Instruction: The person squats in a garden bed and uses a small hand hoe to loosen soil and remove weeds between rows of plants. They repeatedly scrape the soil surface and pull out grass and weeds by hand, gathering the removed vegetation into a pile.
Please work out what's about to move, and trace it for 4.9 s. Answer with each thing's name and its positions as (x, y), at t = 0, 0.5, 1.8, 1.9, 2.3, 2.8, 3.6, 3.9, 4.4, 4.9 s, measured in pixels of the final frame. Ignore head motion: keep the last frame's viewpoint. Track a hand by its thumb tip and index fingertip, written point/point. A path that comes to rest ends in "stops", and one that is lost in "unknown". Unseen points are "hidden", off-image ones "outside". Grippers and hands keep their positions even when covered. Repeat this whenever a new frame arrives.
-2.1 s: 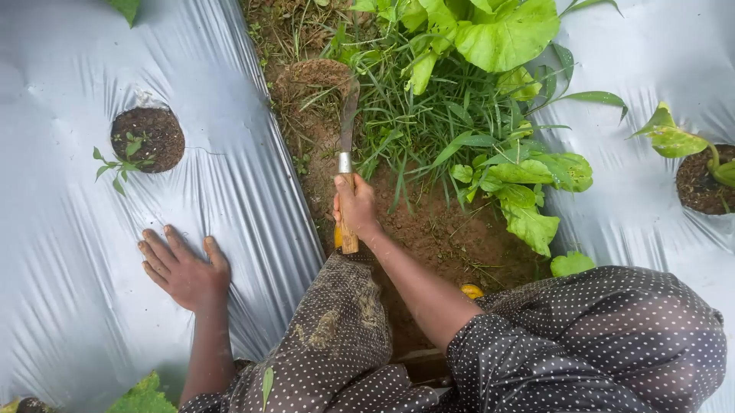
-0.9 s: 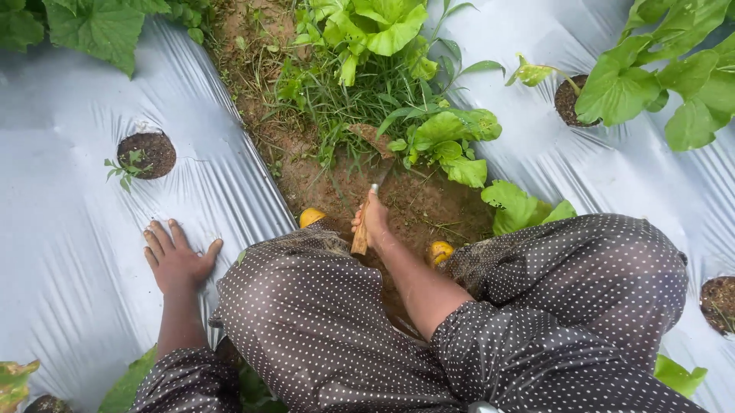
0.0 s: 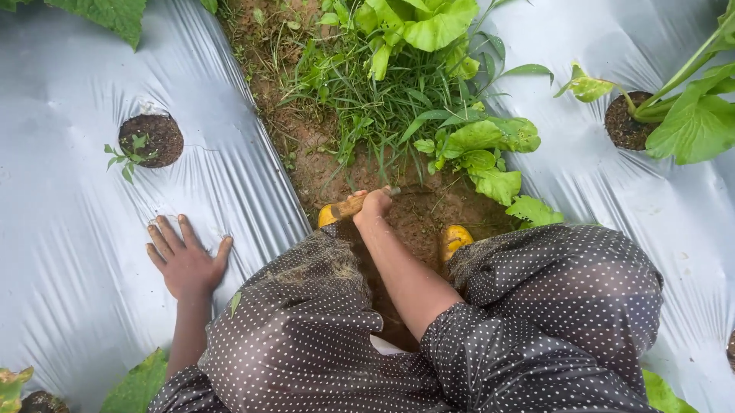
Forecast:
small hand hoe with wooden handle: (390, 192) (371, 178) (402, 168) (407, 165) (416, 167) (420, 164) (427, 168) (418, 177) (418, 171) (413, 190)
right hand: (386, 189)/(373, 193) (367, 177)/(360, 176) (401, 161)/(390, 172) (406, 159)/(396, 170) (412, 162)/(403, 176) (418, 163)/(411, 172) (420, 164)/(408, 176) (410, 175)/(406, 186) (407, 171)/(403, 183) (401, 193)/(398, 205)

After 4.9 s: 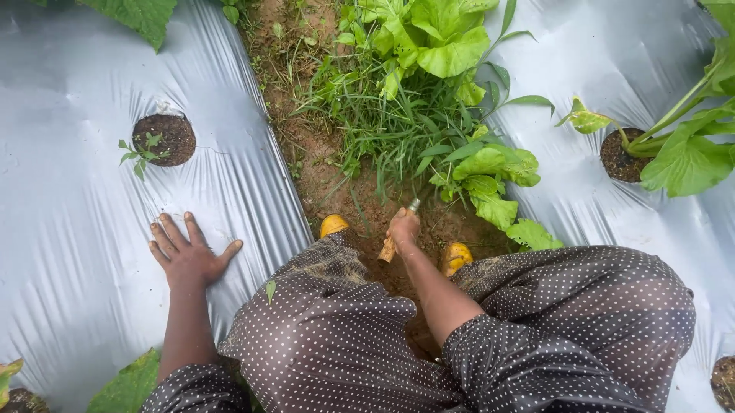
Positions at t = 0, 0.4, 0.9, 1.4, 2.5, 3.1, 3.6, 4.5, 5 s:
small hand hoe with wooden handle: (413, 205) (410, 191) (410, 191) (409, 190) (421, 183) (420, 181) (410, 190) (408, 153) (411, 133)
right hand: (402, 208)/(398, 220) (395, 194)/(392, 203) (397, 190)/(395, 202) (393, 189)/(393, 199) (408, 181)/(402, 188) (416, 178)/(407, 188) (404, 193)/(398, 202) (407, 142)/(398, 150) (405, 119)/(398, 122)

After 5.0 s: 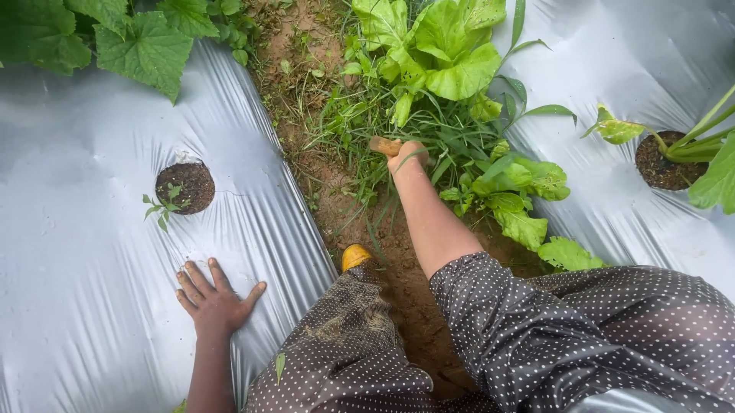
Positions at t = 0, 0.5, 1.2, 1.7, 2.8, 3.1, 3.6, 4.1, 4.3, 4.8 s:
small hand hoe with wooden handle: (423, 156) (444, 187) (451, 191) (452, 185) (439, 189) (429, 185) (430, 181) (438, 167) stops
right hand: (415, 142)/(408, 146) (430, 182)/(427, 190) (439, 191)/(435, 205) (439, 197)/(442, 209) (432, 193)/(431, 206) (421, 190)/(417, 193) (421, 188)/(418, 191) (429, 172)/(426, 178) (432, 169)/(429, 176) (432, 175)/(423, 191)

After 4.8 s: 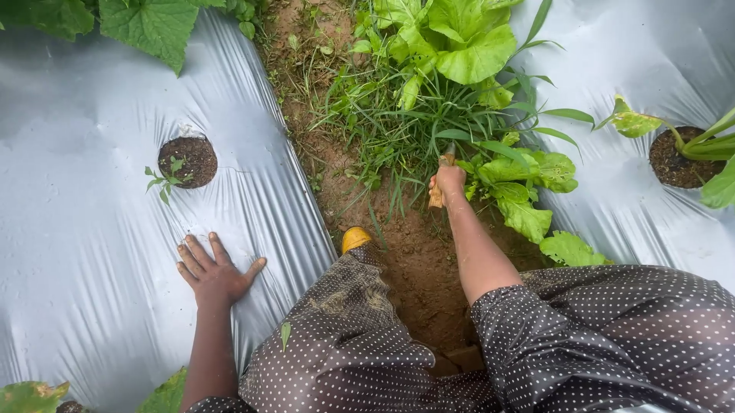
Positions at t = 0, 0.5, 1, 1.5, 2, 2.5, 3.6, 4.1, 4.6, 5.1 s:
small hand hoe with wooden handle: (449, 151) (449, 168) (444, 173) (438, 174) (426, 192) (426, 189) (424, 198) (449, 186) (438, 196) (418, 203)
clump of grassy weeds: (416, 126) (416, 126) (416, 126) (416, 126) (406, 144) (403, 141) (381, 139) (393, 138) stops
right hand: (438, 163)/(428, 179) (442, 174)/(436, 191) (436, 180)/(432, 193) (429, 183)/(426, 189) (423, 195)/(413, 212) (415, 198)/(427, 197) (415, 226)/(431, 208) (445, 191)/(435, 197) (431, 196)/(433, 200) (416, 204)/(405, 212)

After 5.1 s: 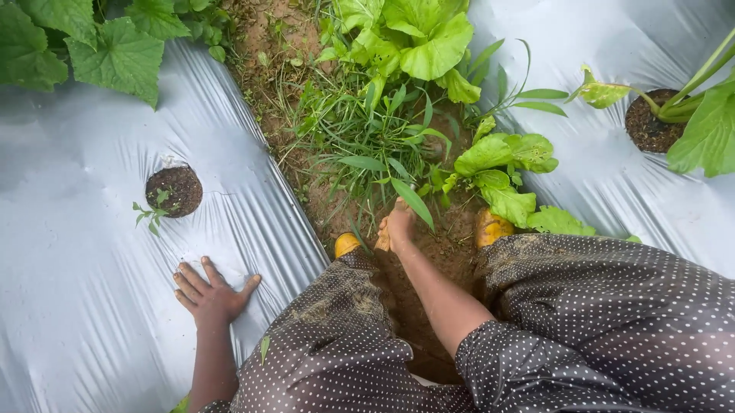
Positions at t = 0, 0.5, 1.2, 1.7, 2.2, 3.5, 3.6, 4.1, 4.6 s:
small hand hoe with wooden handle: (403, 200) (400, 199) (420, 188) (408, 190) (404, 199) (415, 150) (410, 145) (413, 154) (420, 176)
right hand: (400, 201)/(391, 210) (399, 200)/(389, 209) (415, 189)/(408, 198) (403, 191)/(402, 198) (401, 200)/(394, 208) (415, 149)/(418, 148) (417, 146)/(415, 143) (410, 150)/(411, 146) (416, 165)/(416, 167)

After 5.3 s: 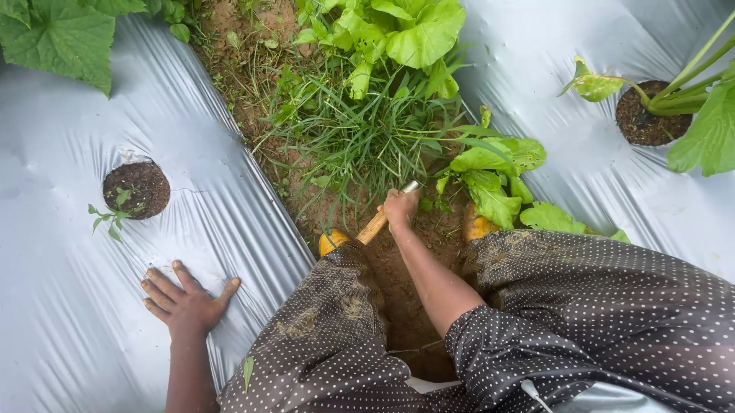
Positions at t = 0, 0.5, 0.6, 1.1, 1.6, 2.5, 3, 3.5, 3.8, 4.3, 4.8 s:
small hand hoe with wooden handle: (409, 188) (410, 175) (416, 163) (402, 183) (379, 196) stops
right hand: (395, 192)/(404, 190) (403, 179)/(411, 173) (409, 158)/(410, 159) (401, 179)/(399, 182) (424, 197)/(422, 195) (436, 173)/(438, 173) (441, 179)/(438, 177) (438, 173)/(453, 168) (428, 167)/(438, 165) (442, 179)/(443, 185) (439, 169)/(433, 182)

